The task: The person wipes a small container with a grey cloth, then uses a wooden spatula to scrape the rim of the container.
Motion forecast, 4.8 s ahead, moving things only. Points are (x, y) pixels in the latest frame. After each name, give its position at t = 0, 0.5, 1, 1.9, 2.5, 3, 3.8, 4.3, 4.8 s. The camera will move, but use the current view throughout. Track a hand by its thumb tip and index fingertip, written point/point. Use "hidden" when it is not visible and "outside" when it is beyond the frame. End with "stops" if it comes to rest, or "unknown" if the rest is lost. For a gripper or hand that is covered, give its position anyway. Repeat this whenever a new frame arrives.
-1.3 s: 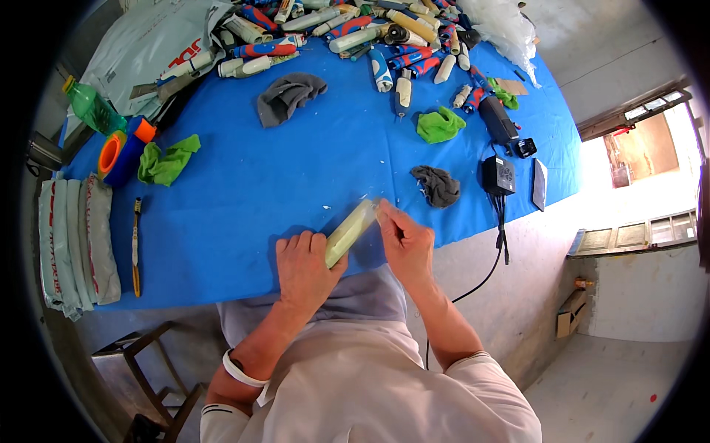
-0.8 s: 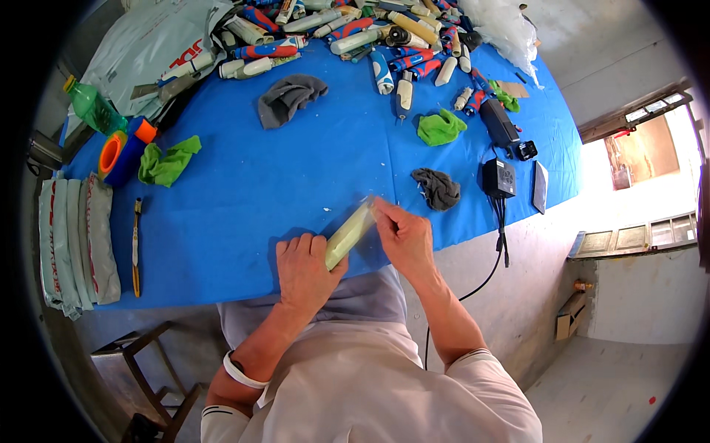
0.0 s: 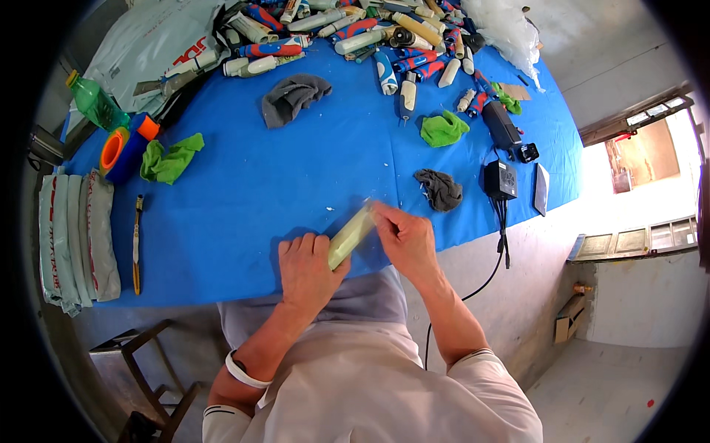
small wooden spatula: (371, 207) (378, 206) (363, 219) (377, 209) (375, 223) (371, 209) (376, 211) (382, 214) (368, 225)
right hand: (380, 216)/(375, 204) (386, 215)/(383, 204) (374, 229)/(371, 217) (385, 220)/(380, 208) (383, 234)/(377, 220) (380, 218)/(376, 206) (381, 221)/(381, 207) (384, 225)/(384, 212) (373, 235)/(375, 219)

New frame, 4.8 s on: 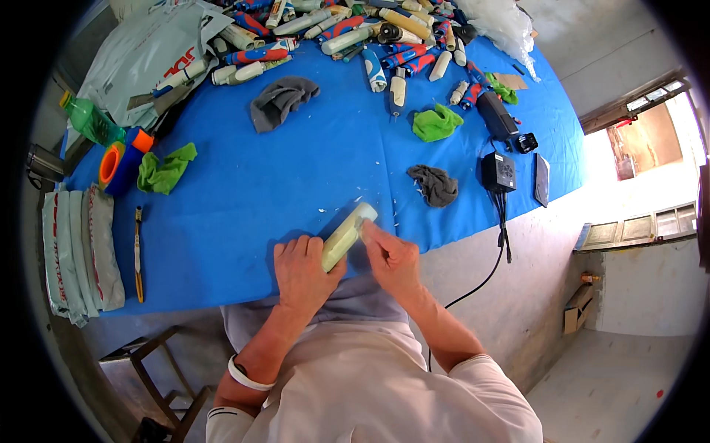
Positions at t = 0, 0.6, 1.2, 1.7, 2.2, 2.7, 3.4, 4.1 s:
small wooden spatula: (362, 225) (369, 218) (364, 218) (373, 212) (375, 214) (372, 216) (395, 208) (397, 212)
right hand: (367, 234)/(368, 219) (371, 228)/(372, 212) (371, 225)/(370, 211) (375, 224)/(375, 208) (376, 224)/(378, 210) (376, 225)/(377, 211) (387, 221)/(384, 208) (398, 221)/(396, 207)

